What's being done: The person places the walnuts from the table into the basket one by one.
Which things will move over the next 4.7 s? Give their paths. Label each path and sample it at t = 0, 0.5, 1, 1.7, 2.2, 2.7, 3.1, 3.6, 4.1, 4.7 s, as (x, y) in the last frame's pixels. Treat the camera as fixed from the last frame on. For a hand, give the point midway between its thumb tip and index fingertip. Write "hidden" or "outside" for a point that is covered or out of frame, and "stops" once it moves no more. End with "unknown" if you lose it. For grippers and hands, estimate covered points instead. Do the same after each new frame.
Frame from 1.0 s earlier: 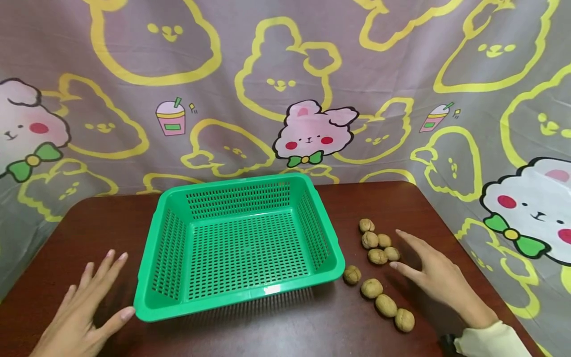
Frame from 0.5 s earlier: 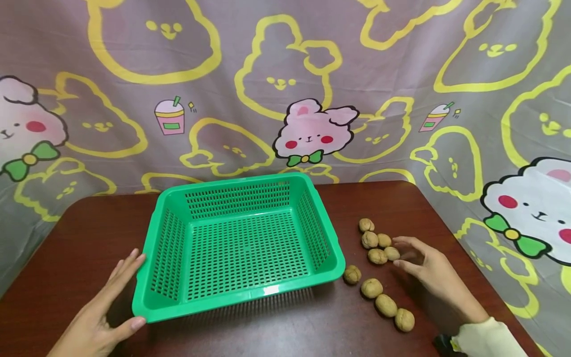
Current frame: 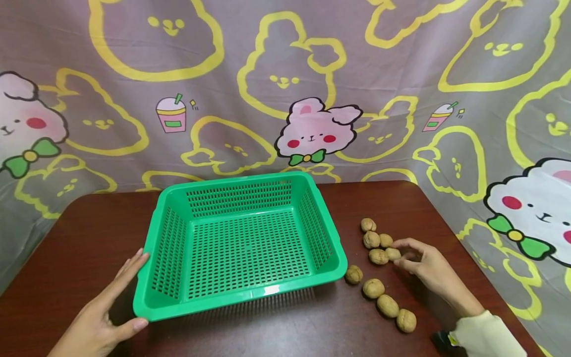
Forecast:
walnut: (393, 255) (394, 256) (383, 235) (282, 210) (227, 216) (201, 261) (199, 274) stops
right hand: (393, 255) (394, 256) (381, 233) (279, 211) (224, 216) (198, 263) (197, 277) (196, 270) (254, 223) (359, 231)

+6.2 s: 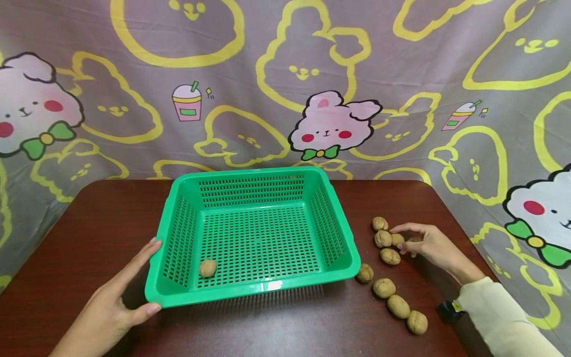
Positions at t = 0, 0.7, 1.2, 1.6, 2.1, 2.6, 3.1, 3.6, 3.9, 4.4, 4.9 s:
walnut: (397, 240) (393, 221) (344, 200) (281, 190) (231, 202) (210, 234) (208, 242) stops
right hand: (397, 238) (392, 219) (343, 199) (281, 191) (228, 201) (206, 235) (205, 244) (217, 228) (258, 209) (362, 211) (412, 261)

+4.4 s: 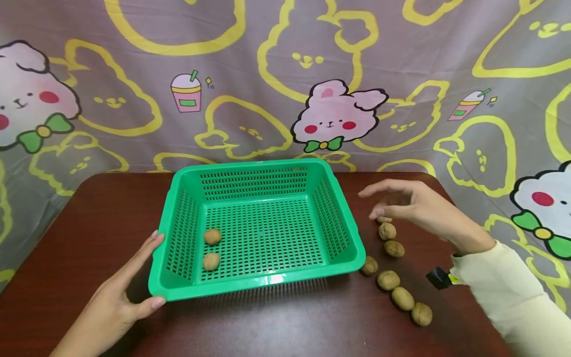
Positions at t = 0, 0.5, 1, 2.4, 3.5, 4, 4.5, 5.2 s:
walnut: (394, 249) (394, 249) (394, 249) (368, 213) (231, 190) (218, 211) (214, 215) (215, 214)
right hand: (367, 204) (418, 254) (406, 250) (365, 212) (227, 189) (213, 211) (211, 212) (283, 185)

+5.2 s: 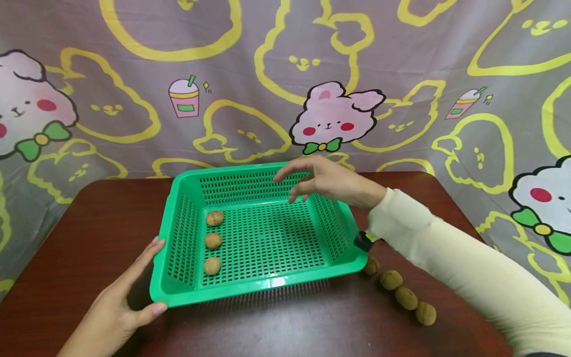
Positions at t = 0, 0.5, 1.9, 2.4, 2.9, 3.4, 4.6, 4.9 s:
walnut: (388, 230) (388, 230) (390, 236) (387, 227) (368, 203) (304, 184) (237, 254) (238, 258)
right hand: (282, 187) (368, 189) (390, 237) (385, 226) (366, 203) (301, 185) (235, 256) (239, 261)

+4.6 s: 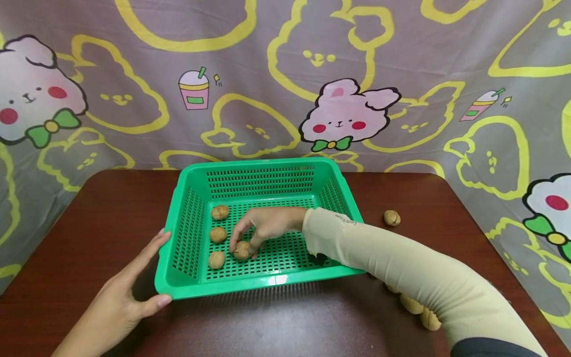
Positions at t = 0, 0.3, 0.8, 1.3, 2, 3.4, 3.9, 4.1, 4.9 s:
walnut: (392, 218) (392, 218) (392, 218) (392, 218) (392, 218) (390, 218) (383, 205) (376, 198) (300, 176)
right hand: (240, 253) (244, 257) (248, 258) (272, 214) (389, 197) (390, 217) (382, 202) (377, 196) (299, 176)

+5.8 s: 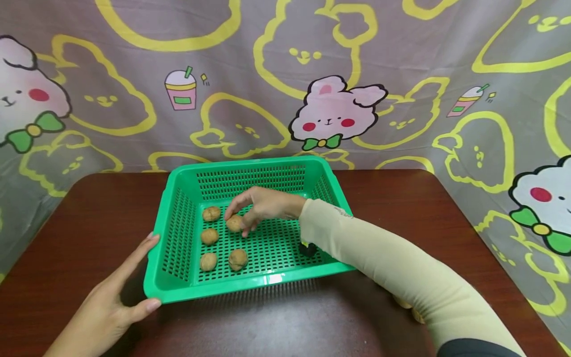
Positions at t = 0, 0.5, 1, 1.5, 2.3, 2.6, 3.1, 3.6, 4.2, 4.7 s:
walnut: (418, 316) (418, 316) (418, 316) (418, 316) (418, 316) (418, 316) (418, 316) (422, 312) (425, 306) (415, 263)
right hand: (231, 224) (231, 233) (233, 235) (256, 203) (383, 225) (416, 262) (428, 300) (425, 303) (422, 301) (412, 259)

